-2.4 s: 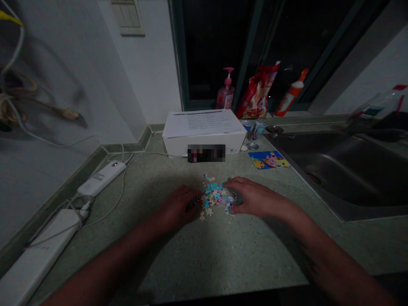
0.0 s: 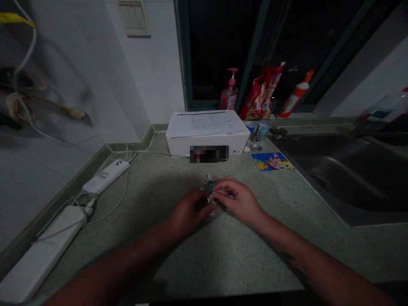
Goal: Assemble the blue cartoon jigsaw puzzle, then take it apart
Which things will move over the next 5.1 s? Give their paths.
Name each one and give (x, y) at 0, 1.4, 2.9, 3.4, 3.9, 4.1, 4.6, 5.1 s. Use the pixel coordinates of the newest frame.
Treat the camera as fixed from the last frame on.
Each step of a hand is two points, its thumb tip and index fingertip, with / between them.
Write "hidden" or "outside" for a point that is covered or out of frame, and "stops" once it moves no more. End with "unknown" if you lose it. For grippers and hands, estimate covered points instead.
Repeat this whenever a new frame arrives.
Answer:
left hand: (213, 206)/(212, 199) (205, 195)/(207, 190) (203, 202)/(208, 198) (202, 201)/(207, 197) (202, 203)/(207, 199) (202, 203)/(207, 199) (194, 200)/(195, 196) (195, 202)/(201, 200)
right hand: (216, 193)/(214, 192) (216, 194)/(211, 194) (233, 210)/(226, 194) (236, 204)/(225, 195) (238, 198)/(225, 195) (237, 198)/(226, 196) (237, 195)/(224, 191) (229, 195)/(218, 191)

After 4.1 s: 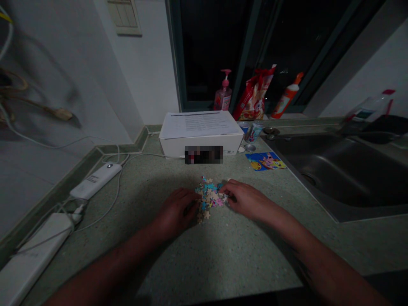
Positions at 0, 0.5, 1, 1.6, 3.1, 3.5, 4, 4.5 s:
pile of colorful jigsaw pieces: (210, 197) (209, 197) (207, 198) (204, 199) (204, 197) (202, 198) (206, 198) (206, 196)
left hand: (197, 205)/(202, 201) (189, 202)/(190, 198) (190, 204)/(197, 202) (195, 204)/(197, 201) (201, 207)/(202, 200) (196, 199)/(197, 200) (198, 201)/(203, 192) (199, 207)/(206, 197)
right hand: (232, 198)/(221, 197) (232, 196)/(219, 192) (224, 196)/(213, 192) (207, 206)/(205, 203) (211, 196)/(208, 196) (207, 199)/(203, 198) (208, 202)/(204, 185) (208, 201)/(201, 193)

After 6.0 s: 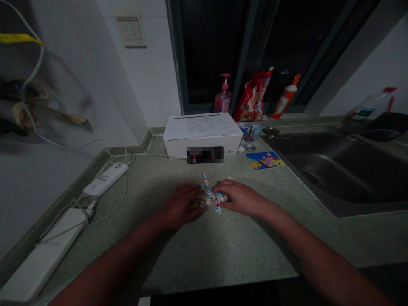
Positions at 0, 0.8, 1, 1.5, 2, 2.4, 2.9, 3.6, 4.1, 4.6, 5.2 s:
pile of colorful jigsaw pieces: (211, 197) (202, 192) (201, 194) (212, 196) (216, 199) (224, 195) (223, 195) (209, 193) (208, 195) (212, 194) (209, 197)
left hand: (202, 210)/(205, 193) (190, 192)/(194, 184) (195, 196)/(199, 188) (203, 208)/(202, 187) (215, 212)/(213, 184) (227, 206)/(226, 189) (223, 194)/(219, 193) (199, 194)/(202, 185) (203, 195)/(204, 194) (201, 197)/(203, 186) (203, 196)/(206, 194)
right hand: (221, 204)/(212, 194) (203, 207)/(199, 177) (200, 196)/(197, 186) (220, 186)/(219, 174) (216, 171)/(206, 169) (234, 163)/(221, 163) (227, 168)/(221, 168) (214, 193)/(212, 182) (210, 197)/(205, 190) (213, 190)/(208, 180) (215, 199)/(204, 189)

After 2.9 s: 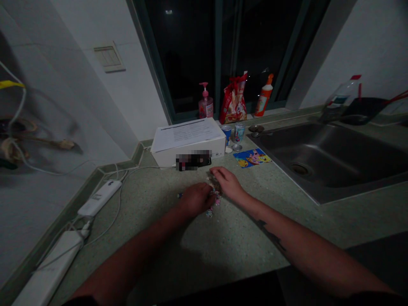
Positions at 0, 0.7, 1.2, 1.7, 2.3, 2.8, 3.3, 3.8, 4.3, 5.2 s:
pile of colorful jigsaw pieces: (214, 198) (199, 198) (200, 200) (202, 198) (200, 201) (208, 201) (203, 198) (206, 198) (203, 194) (209, 199)
left hand: (214, 197)/(211, 196) (190, 200)/(192, 191) (194, 201)/(196, 199) (192, 202)/(194, 191) (194, 201)/(198, 199) (192, 200)/(199, 192) (196, 210)/(204, 207) (195, 213)/(201, 209) (208, 216)/(209, 217) (213, 213)/(208, 188)
right hand: (213, 171)/(210, 172) (205, 197)/(202, 187) (202, 201)/(196, 195) (203, 195)/(197, 185) (206, 203)/(195, 194) (225, 208)/(216, 201) (214, 207)/(206, 201) (227, 213)/(221, 199) (217, 200)/(211, 199) (209, 180)/(204, 177)

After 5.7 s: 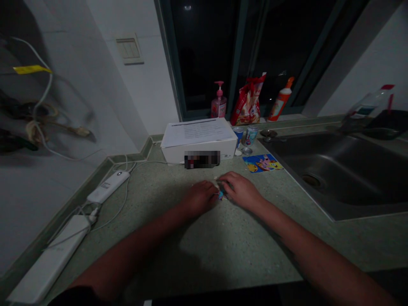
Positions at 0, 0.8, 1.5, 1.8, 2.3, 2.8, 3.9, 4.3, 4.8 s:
pile of colorful jigsaw pieces: (220, 192) (209, 193) (209, 192) (206, 192) (209, 191) (212, 193) (202, 190) (211, 189) (211, 186)
left hand: (217, 196)/(217, 197) (199, 207)/(204, 195) (198, 196)/(203, 189) (192, 207)/(197, 203) (206, 192)/(210, 183) (209, 189)/(210, 186) (196, 208)/(202, 203) (201, 194)/(205, 194) (209, 191)/(211, 189)
right hand: (223, 182)/(218, 181) (218, 195)/(213, 189) (219, 195)/(214, 191) (222, 190)/(214, 188) (218, 184)/(215, 182) (213, 187)/(214, 185) (211, 193)/(205, 191) (217, 183)/(210, 179) (217, 191)/(213, 190)

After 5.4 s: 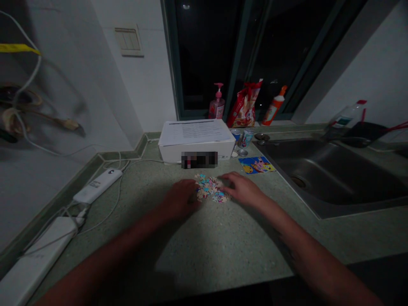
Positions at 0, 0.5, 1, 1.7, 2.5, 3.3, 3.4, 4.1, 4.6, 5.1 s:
pile of colorful jigsaw pieces: (210, 188) (206, 186) (202, 185) (207, 186) (202, 184) (204, 182) stops
left hand: (197, 202)/(201, 188) (199, 192)/(204, 190) (193, 194)/(198, 189) (198, 181)/(202, 177) (192, 187)/(196, 184) (203, 202)/(209, 201) (206, 202)/(211, 202) (201, 208)/(207, 205) (199, 208)/(205, 206) (201, 203)/(203, 195)
right hand: (222, 189)/(219, 180) (217, 190)/(209, 190) (208, 190)/(204, 184) (216, 198)/(213, 193) (212, 186)/(209, 183) (219, 187)/(215, 182) (221, 186)/(216, 181) (222, 188)/(219, 185) (224, 186)/(223, 186) (210, 196)/(207, 196)

